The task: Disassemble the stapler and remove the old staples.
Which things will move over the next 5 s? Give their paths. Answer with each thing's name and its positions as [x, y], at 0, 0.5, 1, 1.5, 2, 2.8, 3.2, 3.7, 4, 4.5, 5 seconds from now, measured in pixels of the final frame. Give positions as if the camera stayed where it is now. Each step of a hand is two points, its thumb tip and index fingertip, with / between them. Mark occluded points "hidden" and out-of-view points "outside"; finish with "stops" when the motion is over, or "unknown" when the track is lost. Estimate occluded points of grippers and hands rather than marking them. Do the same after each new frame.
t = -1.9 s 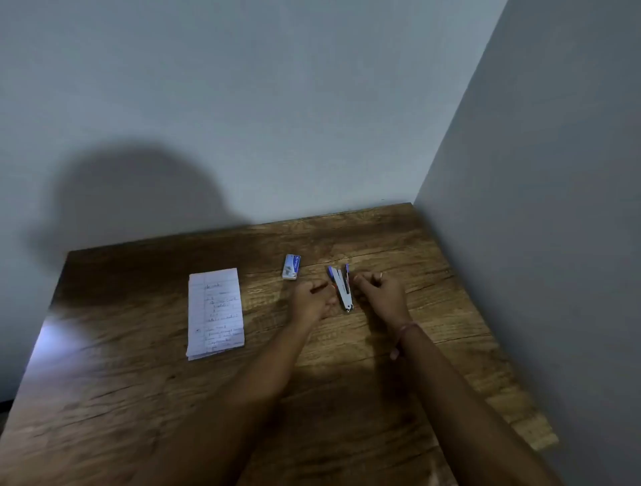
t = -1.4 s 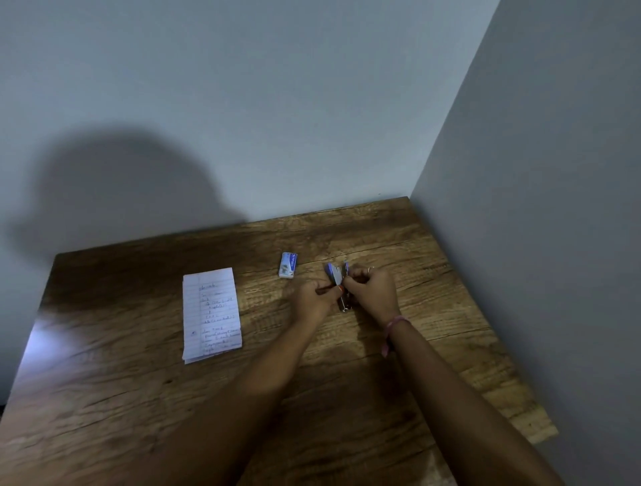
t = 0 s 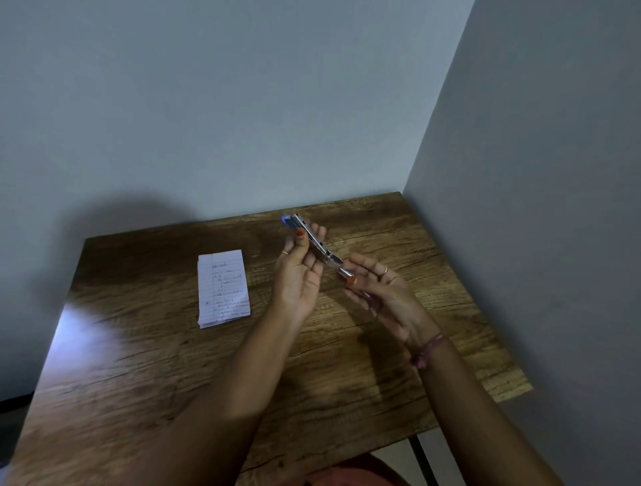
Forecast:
silver and blue stapler: [327, 253] [334, 255] [333, 248] [340, 243] [349, 289] [343, 281] [344, 285] [345, 292] [334, 283] [338, 286] [336, 293]
left hand: [309, 234]/[313, 223] [336, 241]/[338, 226] [323, 216]/[333, 211] [285, 229]/[294, 226] [345, 268]/[360, 269] [349, 264]/[360, 268] [347, 270]/[356, 273] [346, 280]/[355, 283] [333, 279]/[342, 278] [340, 272]/[347, 271] [338, 275]/[344, 279]
right hand: [353, 279]/[347, 258] [339, 230]/[336, 224] [327, 223]/[334, 222] [374, 228]/[373, 221] [356, 236]/[352, 235] [363, 244]/[356, 233] [362, 248]/[354, 243] [357, 263]/[350, 263] [347, 280]/[339, 275] [372, 249]/[362, 235] [369, 260]/[354, 251]

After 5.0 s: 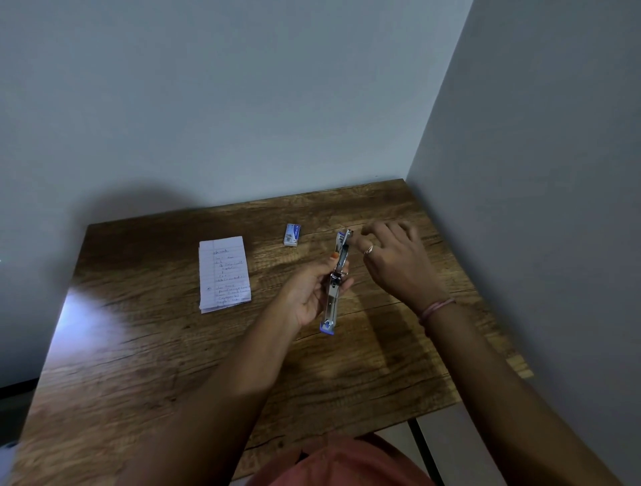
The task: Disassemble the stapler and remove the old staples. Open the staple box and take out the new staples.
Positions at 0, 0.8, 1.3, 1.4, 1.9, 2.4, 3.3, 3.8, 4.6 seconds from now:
silver and blue stapler: [335, 279] [325, 281] [324, 254] [324, 252] [328, 259] [316, 248] [318, 269] [332, 246] [334, 252]
small blue staple box: [291, 234] [291, 234] [291, 234] [291, 234] [291, 234] [291, 234] [291, 234] [291, 234] [274, 254]
left hand: [338, 261]/[344, 265] [330, 267]/[336, 265] [327, 259]/[334, 245] [328, 257]/[335, 243] [325, 263]/[329, 249] [317, 251]/[322, 244] [307, 266]/[313, 265] [292, 242]/[280, 220] [280, 257]/[267, 242]
right hand: [369, 246]/[355, 237] [356, 274]/[344, 268] [351, 262]/[342, 257] [353, 261]/[342, 256] [354, 262]/[345, 257] [361, 261]/[357, 253] [351, 243]/[346, 244] [377, 240]/[372, 239] [380, 249]/[375, 247]

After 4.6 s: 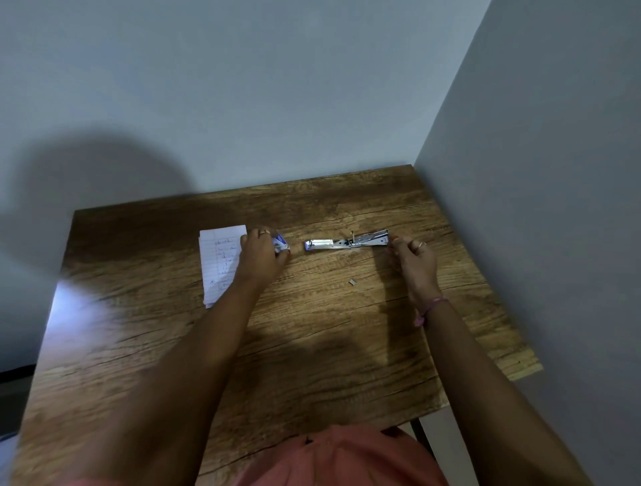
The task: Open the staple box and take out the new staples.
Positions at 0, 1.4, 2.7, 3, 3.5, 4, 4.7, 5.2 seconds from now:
small blue staple box: [280, 245] [313, 249] [308, 271] [295, 278] [303, 281] stops
left hand: [286, 248]/[272, 232] [322, 258]/[307, 232] [323, 279]/[317, 254] [298, 287]/[287, 269] [303, 289]/[288, 273] [308, 292]/[281, 266] [300, 300]/[272, 262] [297, 296]/[272, 263]
right hand: [393, 241]/[387, 238] [323, 241]/[327, 251] [315, 266]/[318, 267] [343, 270]/[344, 278] [364, 276]/[365, 280] [349, 282]/[353, 279] [329, 262]/[323, 257] [327, 284]/[311, 274]

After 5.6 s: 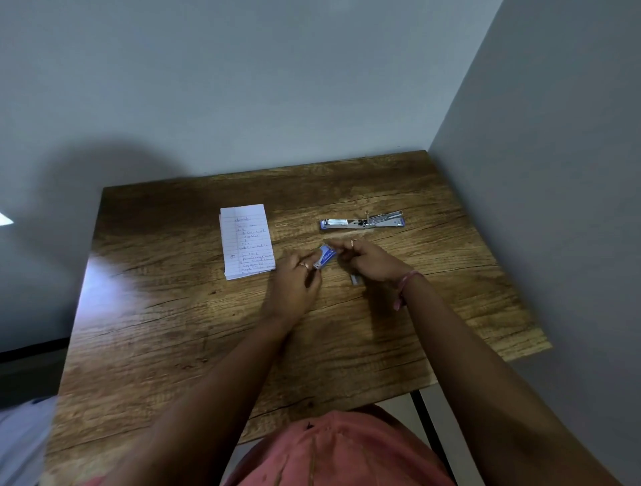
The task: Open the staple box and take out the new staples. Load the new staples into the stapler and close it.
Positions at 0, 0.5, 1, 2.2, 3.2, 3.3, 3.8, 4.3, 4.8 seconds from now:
silver and blue stapler: [362, 221] [362, 221] [368, 222] [357, 219] [348, 234] [350, 233] [358, 221] [366, 211] [368, 210]
small blue staple box: [324, 257] [300, 233] hidden [302, 225] stops
silver strip of staples: [355, 280] [355, 280] [358, 275] [394, 253] [401, 253] [402, 253] [388, 239] hidden hidden
left hand: [318, 271]/[316, 247] [306, 241]/[291, 231] [331, 231]/[316, 206] [328, 201]/[328, 201] [336, 221]/[340, 213] [339, 223]/[341, 211] [348, 215]/[347, 198] [357, 209]/[355, 185] [357, 207]/[360, 186]
right hand: [350, 263]/[330, 246] [357, 287]/[354, 263] [359, 282]/[357, 268] [394, 260]/[394, 251] [408, 254]/[404, 249] [409, 254]/[405, 249] [393, 246]/[390, 237] [372, 233]/[372, 220] [372, 232]/[371, 223]

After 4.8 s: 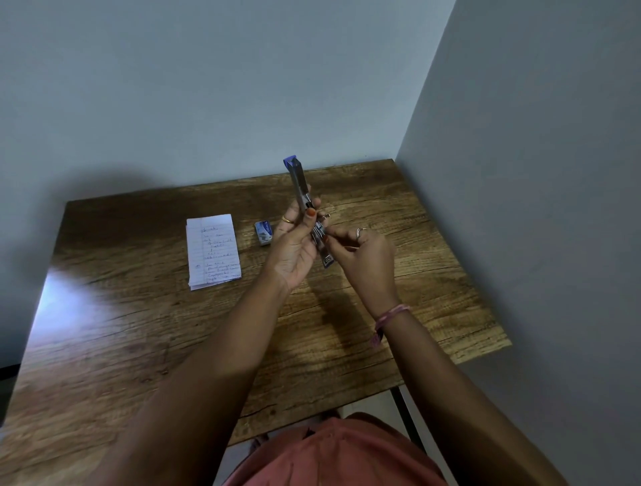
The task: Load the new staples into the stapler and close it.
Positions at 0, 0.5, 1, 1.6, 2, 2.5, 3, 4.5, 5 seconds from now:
silver and blue stapler: [311, 214] [312, 216] [315, 212] [318, 213] [314, 212] [310, 214] [311, 218] [311, 219] [331, 234]
left hand: [315, 213]/[315, 193] [315, 213]/[314, 190] [317, 212]/[318, 188] [319, 212]/[320, 188] [316, 209]/[316, 187] [314, 211]/[312, 189] [315, 217]/[315, 194] [287, 207]/[291, 196] [324, 234]/[334, 237]
right hand: [328, 237]/[328, 228] [327, 237]/[323, 228] [359, 235]/[326, 224] [369, 239]/[338, 231] [367, 245]/[339, 241] [361, 252]/[332, 243] [357, 219]/[335, 237] [348, 237]/[348, 220] [343, 226]/[335, 219]

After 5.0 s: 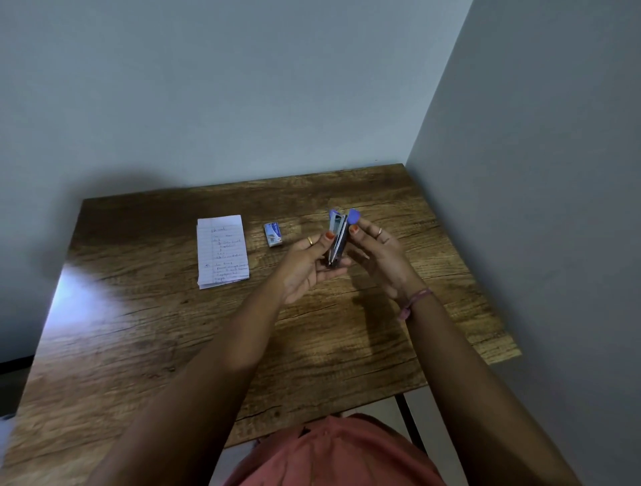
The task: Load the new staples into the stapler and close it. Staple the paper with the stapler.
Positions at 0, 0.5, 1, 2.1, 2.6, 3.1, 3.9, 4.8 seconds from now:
silver and blue stapler: [340, 236] [350, 236] [346, 239] [319, 231] [316, 245] [315, 247] [315, 247] hidden
stack of handwritten lined paper: [222, 252] [222, 252] [222, 252] [222, 252] [222, 252] [222, 252] [246, 205] [264, 194]
left hand: [332, 236]/[342, 240] [347, 237]/[354, 241] [347, 242]/[352, 241] [301, 253]/[303, 241] [216, 235]/[221, 229] [202, 254]/[204, 260] [195, 212]/[176, 209] [235, 218]/[204, 214]
right hand: [351, 230]/[343, 222] [359, 216]/[331, 216] [348, 218]/[329, 220] [314, 241]/[319, 239] [309, 250]/[329, 248] [241, 251]/[250, 249] [245, 222]/[251, 219] [298, 208]/[296, 209]

